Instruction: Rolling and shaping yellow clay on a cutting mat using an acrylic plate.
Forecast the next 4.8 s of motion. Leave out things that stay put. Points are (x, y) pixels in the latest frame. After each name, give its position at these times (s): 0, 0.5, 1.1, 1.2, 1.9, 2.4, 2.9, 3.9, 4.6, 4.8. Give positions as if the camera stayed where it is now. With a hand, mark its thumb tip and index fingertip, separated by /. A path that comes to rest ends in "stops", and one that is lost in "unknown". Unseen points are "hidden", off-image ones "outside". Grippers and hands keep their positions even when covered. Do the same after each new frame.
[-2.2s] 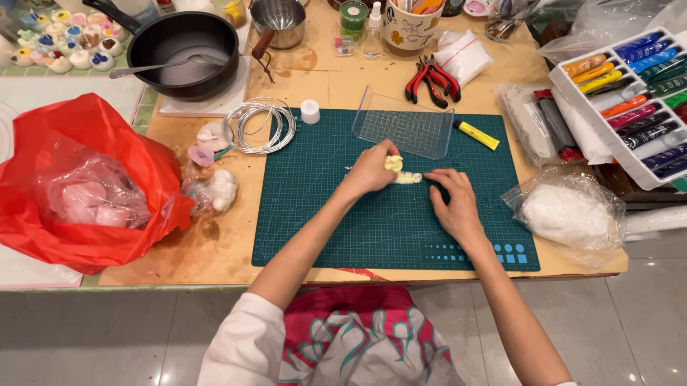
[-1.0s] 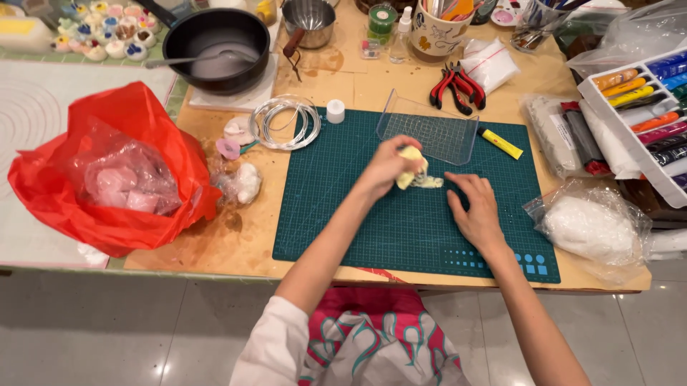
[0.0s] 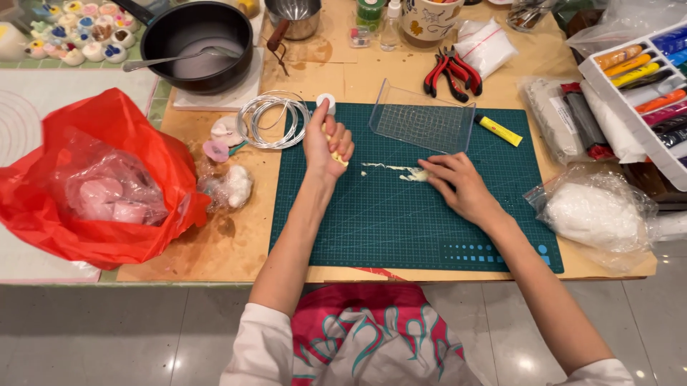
pale yellow clay lump: (337, 153) (349, 129) (329, 129) (330, 130) (330, 130) (363, 126) (414, 133) (393, 140) (394, 142) (394, 149)
left hand: (322, 99)/(325, 132) (334, 112)/(343, 108) (319, 108)/(324, 106) (321, 107)/(325, 107) (321, 109)/(325, 106) (355, 120)/(359, 102) (408, 148)/(402, 132) (401, 139)/(400, 123) (411, 147)/(401, 104) (413, 178)/(406, 116)
right hand: (430, 181)/(420, 163) (424, 184)/(426, 172) (429, 179)/(425, 172) (426, 177)/(424, 170) (422, 180)/(425, 169) (407, 190)/(411, 189) (438, 120)/(396, 131) (421, 129)/(388, 127) (408, 139)/(390, 126) (414, 135)/(384, 131)

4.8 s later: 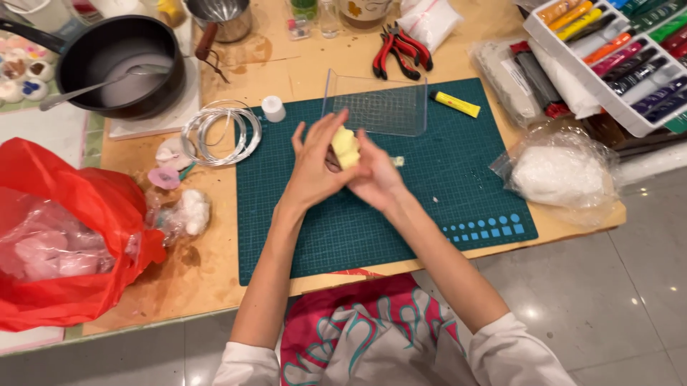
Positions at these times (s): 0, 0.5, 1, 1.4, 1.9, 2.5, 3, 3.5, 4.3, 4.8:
pale yellow clay lump: (345, 148) (349, 154) (363, 151) (323, 136) (433, 128) (430, 155) stops
left hand: (368, 176)/(347, 113) (342, 137)/(346, 132) (369, 173)/(361, 126) (328, 127)/(327, 132) (309, 165)/(308, 144) (317, 190)/(311, 171) (314, 191)/(306, 168) (311, 199)/(314, 173) (306, 202)/(310, 173) (310, 196)/(313, 169)
right hand: (363, 130)/(333, 130) (367, 135)/(330, 142) (376, 134)/(353, 144) (373, 132)/(318, 156) (447, 109)/(430, 116) (438, 130)/(431, 146) stops

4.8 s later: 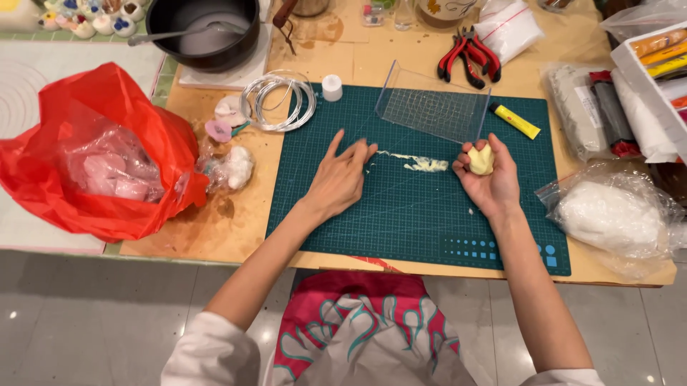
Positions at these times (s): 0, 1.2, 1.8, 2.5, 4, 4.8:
small yellow clay scraps: (425, 163) (425, 163) (423, 162) (427, 165) (434, 166) (444, 167)
left hand: (352, 173)/(362, 148) (364, 179)/(383, 154) (373, 185)/(393, 158) (382, 187)/(406, 160) (403, 184)/(425, 160) (419, 185)/(437, 168)

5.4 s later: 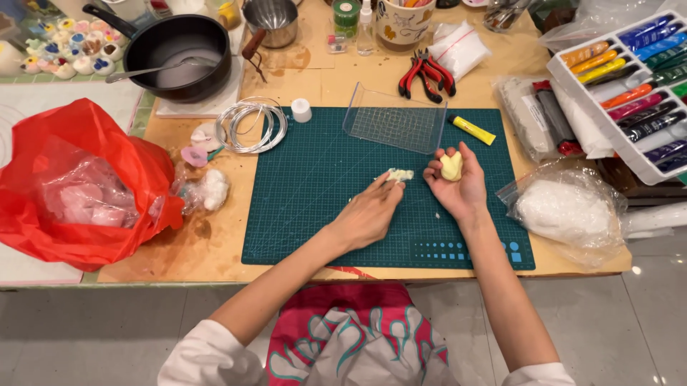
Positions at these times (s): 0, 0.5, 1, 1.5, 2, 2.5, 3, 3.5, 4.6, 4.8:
left hand: (385, 203)/(401, 180) (399, 198)/(413, 177) (404, 193)/(417, 172) (391, 207)/(404, 184) (383, 206)/(398, 181) (383, 197)/(399, 175) (376, 199)/(393, 174) (363, 210)/(380, 180) (372, 191)/(387, 170) (347, 198)/(360, 174)

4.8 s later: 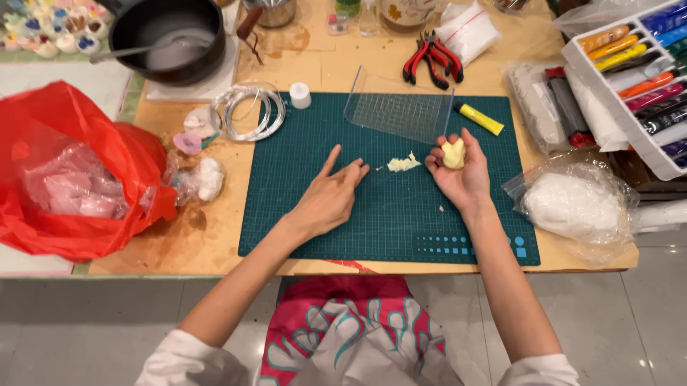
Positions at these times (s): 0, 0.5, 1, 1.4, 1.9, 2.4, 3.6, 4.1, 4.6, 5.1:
pale yellow clay lump: (453, 153) (453, 154) (453, 156) (453, 157) (453, 160) (465, 155) (484, 164) (485, 162) (481, 164) (472, 140)
left hand: (348, 192)/(362, 168) (362, 180)/(367, 170) (325, 201)/(333, 187) (354, 198)/(349, 192) (327, 175)/(343, 150) (358, 184)/(368, 169) (384, 199)/(396, 166) (377, 191)/(388, 171) (365, 198)/(376, 170) (376, 187)/(390, 164)
right hand: (466, 131)/(456, 141) (466, 131)/(455, 142) (467, 133)/(456, 144) (465, 133)/(455, 144) (467, 136)/(456, 147) (481, 133)/(471, 140) (493, 133)/(485, 158) (494, 134)/(487, 159) (488, 135)/(483, 159) (481, 127)/(468, 111)

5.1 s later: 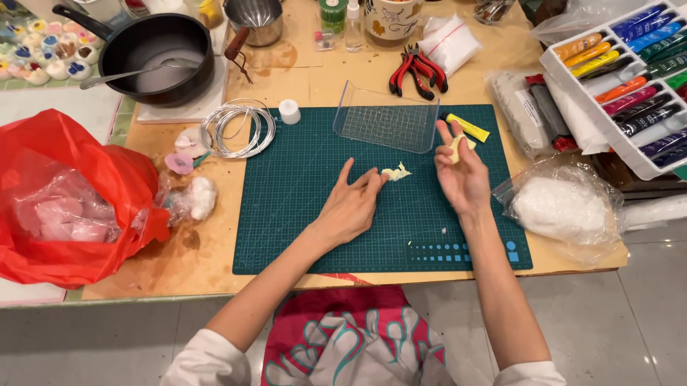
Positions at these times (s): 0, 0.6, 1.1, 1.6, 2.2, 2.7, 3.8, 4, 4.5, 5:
pale yellow clay lump: (458, 148) (461, 150) (449, 155) stops
left hand: (367, 198)/(380, 175) (372, 194)/(381, 169) (379, 200)/(385, 169) (385, 184)/(393, 151) (391, 181)/(404, 161) (391, 182)/(404, 166) (388, 184)/(397, 168) (398, 177)/(407, 160) (402, 179)/(406, 164) (398, 193)/(406, 168)
right hand: (467, 135)/(453, 121) (500, 134)/(453, 143) (455, 142)/(452, 123) (456, 144)/(457, 128) (455, 144)/(456, 128) (454, 143)/(454, 128) stops

